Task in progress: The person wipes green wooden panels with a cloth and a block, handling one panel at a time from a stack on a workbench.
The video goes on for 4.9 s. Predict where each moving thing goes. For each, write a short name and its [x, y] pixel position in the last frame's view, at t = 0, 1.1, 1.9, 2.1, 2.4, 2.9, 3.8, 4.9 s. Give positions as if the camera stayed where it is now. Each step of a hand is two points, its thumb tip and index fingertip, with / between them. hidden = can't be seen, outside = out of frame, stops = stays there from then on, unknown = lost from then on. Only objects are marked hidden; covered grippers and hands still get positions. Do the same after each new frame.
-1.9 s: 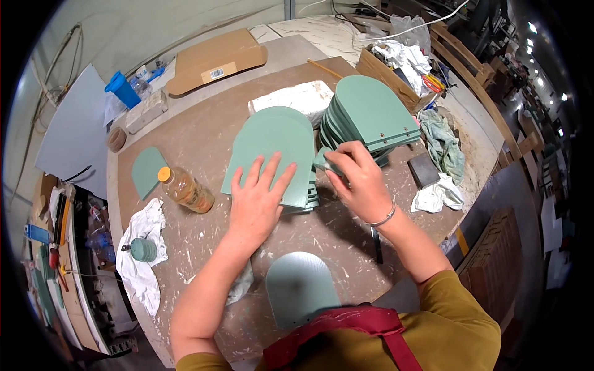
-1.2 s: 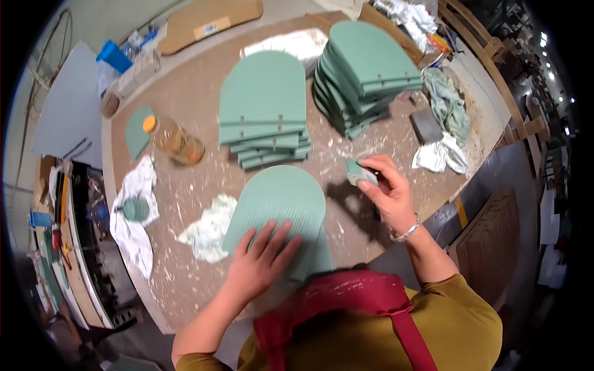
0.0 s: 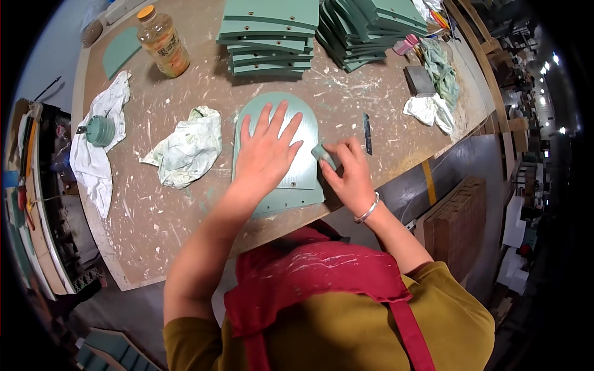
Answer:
small green-stained block: [323, 154] [323, 145] [325, 146] [326, 152] [325, 160] [324, 155] [326, 133] [255, 206]
crumpled white cloth with green stains: [187, 148] [187, 148] [187, 148] [187, 148] [187, 148] [187, 148] [187, 148] [193, 138]
right hand: [324, 162]/[328, 147] [329, 157]/[327, 141] [332, 154]/[326, 139] [333, 160]/[325, 145] [334, 163]/[325, 150] [334, 163]/[324, 149] [334, 148]/[326, 133] [261, 218]/[251, 202]

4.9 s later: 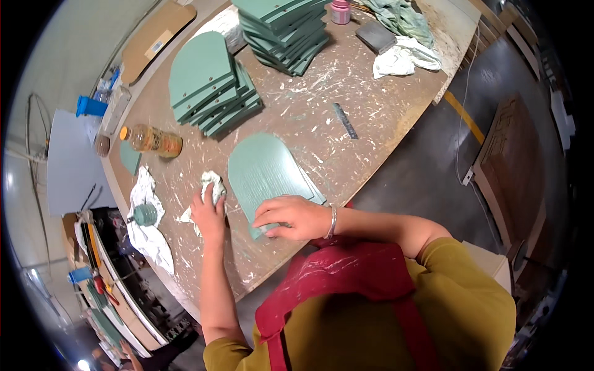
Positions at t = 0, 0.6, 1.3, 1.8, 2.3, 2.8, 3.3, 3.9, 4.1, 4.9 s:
green arched wooden panel: [268, 178] [268, 178] [268, 178] [268, 178] [268, 178] [268, 178] [247, 183] [165, 113] [185, 75] [198, 67]
small green-stained block: [262, 229] [261, 229] [261, 226] [266, 240] [263, 235] [260, 233] [299, 196] [311, 163] [305, 164] [311, 138]
crumpled white cloth with green stains: [206, 195] [257, 150] [208, 147] [215, 187] [290, 170] [219, 161] [209, 187] stops
left hand: [219, 198]/[208, 188] [286, 172]/[289, 160] [231, 148]/[226, 138] [220, 195]/[210, 183] [299, 178]/[303, 168] [218, 166]/[210, 158] [226, 184]/[227, 186] [138, 140]/[144, 135] [152, 87]/[159, 89] [288, 192]/[277, 171]
right hand: [271, 237]/[258, 227] [268, 236]/[256, 225] [267, 232]/[257, 222] [277, 248]/[261, 239] [271, 241]/[259, 231] [267, 240]/[255, 229] [307, 202]/[295, 188] [318, 173]/[307, 157] [311, 173]/[301, 156] [318, 138]/[308, 132]

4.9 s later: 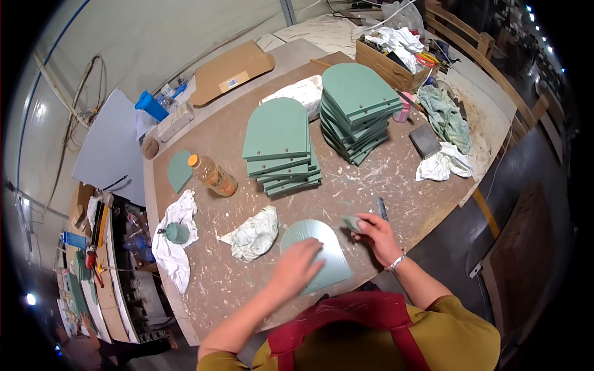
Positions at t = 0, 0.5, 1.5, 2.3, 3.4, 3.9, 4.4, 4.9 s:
small green-stained block: [353, 224] [297, 257] [284, 274] [259, 244] [173, 224] [180, 219] [181, 225] [179, 224]
left hand: [322, 262]/[318, 243] [359, 266]/[342, 243] [365, 262]/[343, 240] [212, 269]/[212, 265] [158, 219]/[162, 222] [158, 223]/[161, 225] [162, 227]/[161, 228] [163, 229]/[161, 230]
right hand: [358, 225]/[352, 217] [305, 259]/[296, 252] [290, 273]/[283, 275] [260, 234]/[258, 243] [179, 221]/[172, 226] [181, 220]/[179, 214] [177, 224]/[184, 227] [175, 222]/[183, 228]

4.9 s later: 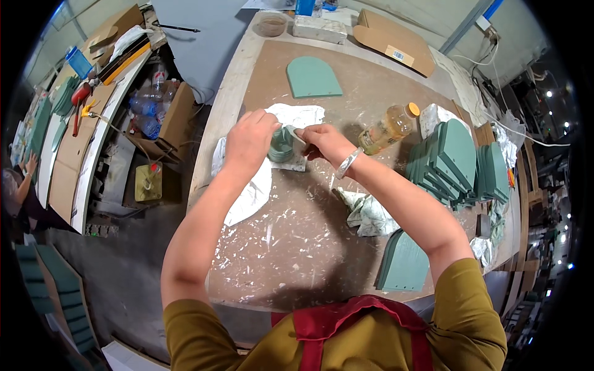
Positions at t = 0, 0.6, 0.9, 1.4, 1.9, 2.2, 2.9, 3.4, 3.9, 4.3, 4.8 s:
small green-stained block: [296, 136] [391, 182] [403, 244] [375, 277] [397, 246] [412, 245] [374, 269] [381, 241] [382, 242] [394, 222] [419, 220]
crumpled white cloth with green stains: [368, 212] [368, 212] [368, 212] [368, 212] [368, 212] [369, 207] [372, 314] [364, 308] [359, 286] [363, 280] [369, 285]
left hand: [278, 127]/[273, 126] [324, 195]/[323, 180] [406, 303]/[414, 287] [405, 295]/[414, 278] [373, 286]/[372, 275] [375, 213]/[381, 200] [381, 315]/[394, 296] [386, 309]/[392, 290] [392, 288]/[397, 273] [387, 283]/[394, 264] [389, 283]/[392, 263]
right hand: [295, 130]/[296, 144] [406, 179]/[388, 178] [408, 250]/[402, 236] [382, 274]/[373, 273] [405, 247]/[397, 239] [419, 249]/[413, 236] [382, 269]/[370, 265] [388, 241]/[376, 236] [389, 242]/[378, 235] [399, 223]/[395, 215] [424, 221]/[421, 216]

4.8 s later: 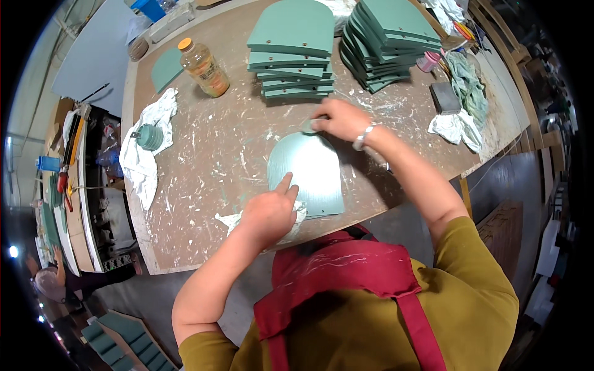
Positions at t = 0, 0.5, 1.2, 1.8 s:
small green-stained block: [311, 126] [342, 152] [355, 231] [347, 168]
crumpled white cloth with green stains: [269, 222] [273, 219] [259, 205] [256, 165]
left hand: [291, 213]/[291, 189] [288, 211]/[292, 186] [265, 193]/[282, 174] [280, 175]/[300, 162]
right hand: [314, 125]/[316, 120] [343, 155]/[349, 151] [353, 240]/[363, 228] [346, 174]/[354, 167]

